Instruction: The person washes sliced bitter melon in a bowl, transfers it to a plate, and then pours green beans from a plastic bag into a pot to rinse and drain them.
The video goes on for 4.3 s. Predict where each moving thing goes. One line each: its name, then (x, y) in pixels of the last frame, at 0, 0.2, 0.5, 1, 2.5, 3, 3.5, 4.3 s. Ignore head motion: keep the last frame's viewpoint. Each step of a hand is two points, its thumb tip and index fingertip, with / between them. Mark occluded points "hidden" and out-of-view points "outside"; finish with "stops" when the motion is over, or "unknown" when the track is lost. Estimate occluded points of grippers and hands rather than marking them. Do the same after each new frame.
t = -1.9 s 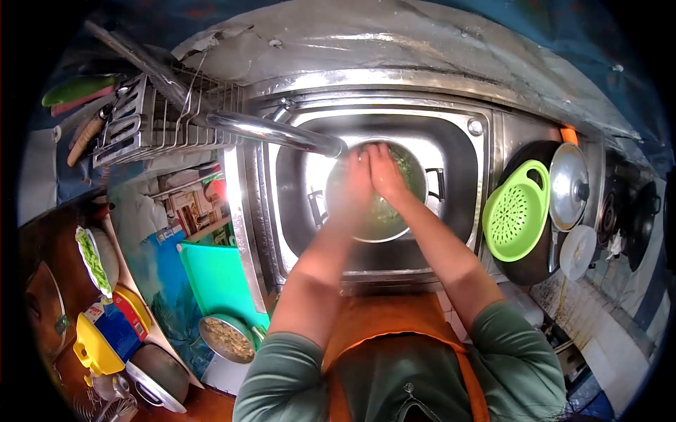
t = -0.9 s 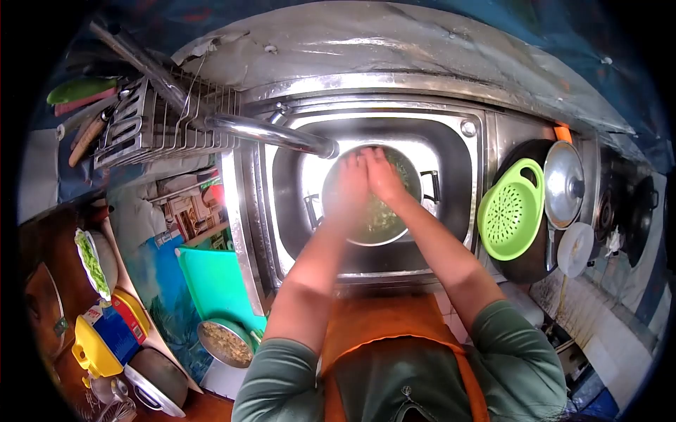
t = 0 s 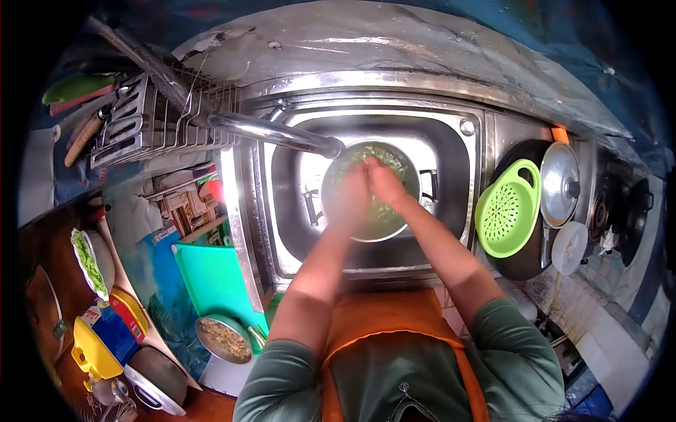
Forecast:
green plastic colander: (507, 210) (507, 210) (507, 210) (507, 210) (507, 210) (507, 210) (507, 210) (327, 275)
green beans: (378, 185) (377, 199) (373, 176) (377, 183) (369, 174) (378, 198) (371, 175) (377, 189)
left hand: (361, 179)/(360, 175) (359, 174)/(358, 164) (364, 215)/(363, 207) (362, 174)/(360, 169) (365, 216)/(361, 207) (357, 179)/(359, 165) (378, 216)/(376, 195) (292, 280)/(296, 259)
right hand: (372, 175)/(366, 163) (368, 170)/(363, 159) (373, 206)/(372, 203) (365, 173)/(363, 160) (376, 214)/(377, 213) (370, 173)/(365, 160) (451, 234)/(439, 214) (397, 173)/(410, 151)

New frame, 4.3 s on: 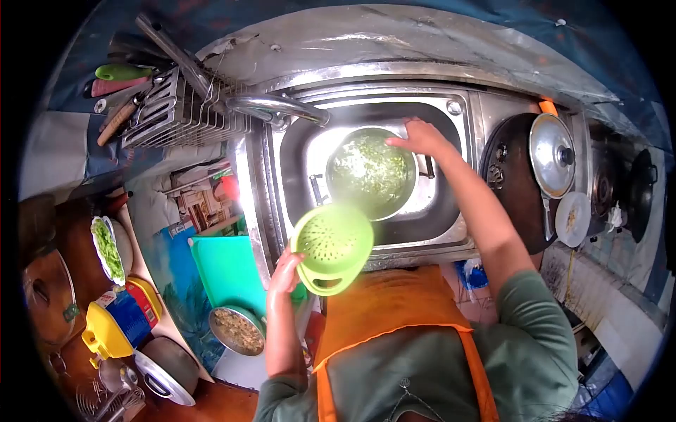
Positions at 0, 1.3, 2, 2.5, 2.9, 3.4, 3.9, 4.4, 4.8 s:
metal pot with black handles: (372, 174) (445, 144) (435, 155) (421, 152) (408, 154) (400, 155) stops
green plastic colander: (332, 247) (371, 170) (400, 193) (385, 203) stops
green beans: (375, 169) (428, 145) (424, 155) (405, 151) (389, 154) (383, 155) stops
left hand: (300, 254)/(304, 237) (362, 191)/(351, 172) (361, 191)/(359, 187) (341, 160)/(352, 160) (335, 166)/(345, 165) (329, 169)/(337, 165) (333, 178)/(336, 170) (338, 187)/(337, 171) (327, 182)/(329, 173)
right hand: (391, 151)/(403, 134) (450, 204)/(448, 189) (441, 210)/(433, 200) (426, 209)/(420, 199) (416, 210)/(409, 202) (410, 211)/(404, 204) stops

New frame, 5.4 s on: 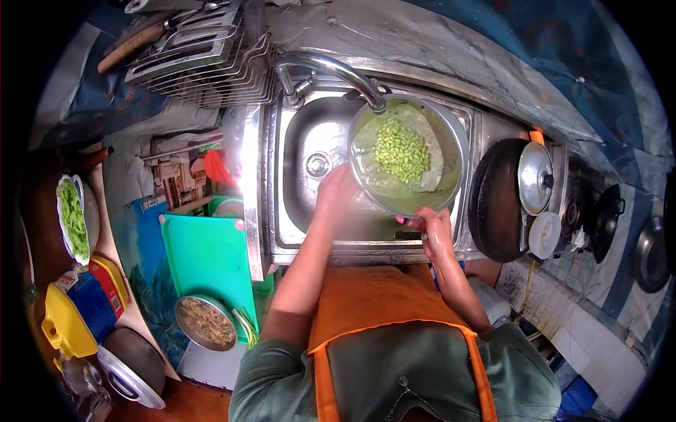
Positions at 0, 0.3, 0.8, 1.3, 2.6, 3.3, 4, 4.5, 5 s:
left hand: (345, 171)/(351, 167) (346, 171)/(349, 166) (337, 155)/(347, 160) (348, 157)/(351, 149) (347, 171)/(353, 162) (347, 168)/(351, 161) (345, 165)/(352, 160) (347, 167)/(352, 161) (348, 164)/(358, 158)
right hand: (418, 210)/(411, 204) (420, 209)/(413, 202) (420, 212)/(414, 202) (422, 214)/(416, 204) (424, 207)/(419, 196) (421, 208)/(419, 194) (421, 209)/(424, 192) (423, 210)/(430, 190) (423, 210)/(433, 189)

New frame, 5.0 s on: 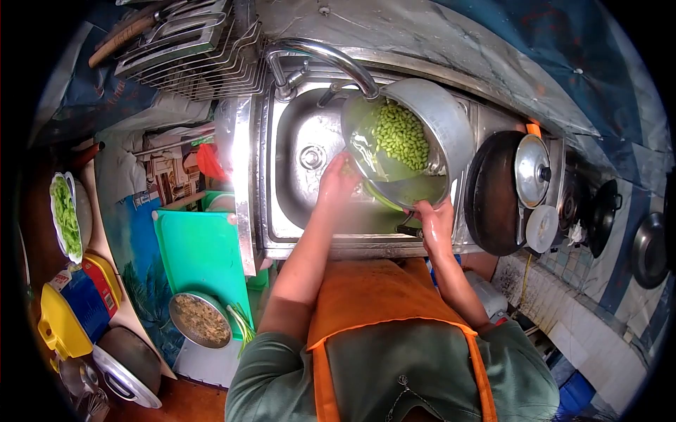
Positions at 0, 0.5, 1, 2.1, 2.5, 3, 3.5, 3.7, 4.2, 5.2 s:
metal pot with black handles: (407, 145) (408, 146) (445, 151) (467, 168) (458, 160) (457, 158) (463, 155) (428, 153) (393, 154) (390, 157)
green plastic colander: (378, 192) (378, 192) (389, 180) (412, 175) (404, 171) (382, 167) (374, 173) (374, 173) hidden hidden
green beans: (400, 135) (396, 138) (432, 144) (452, 165) (397, 166) (380, 162) (373, 167) (373, 167) hidden hidden
left hand: (341, 156)/(351, 150) (339, 156)/(352, 152) (385, 168)/(391, 166) (390, 178)/(386, 175) (380, 171)/(375, 167) (359, 174)/(356, 174) (318, 122)/(317, 120) (309, 93)/(303, 72) (313, 96)/(319, 77) (337, 125)/(336, 134)
right hand: (418, 201)/(427, 180) (418, 202)/(419, 187) (448, 206)/(440, 197) (465, 223)/(480, 204) (460, 213)/(495, 193) (458, 209)/(465, 194) (458, 208)/(452, 196) (433, 207)/(423, 198) (406, 201)/(393, 201) (403, 206)/(387, 203)

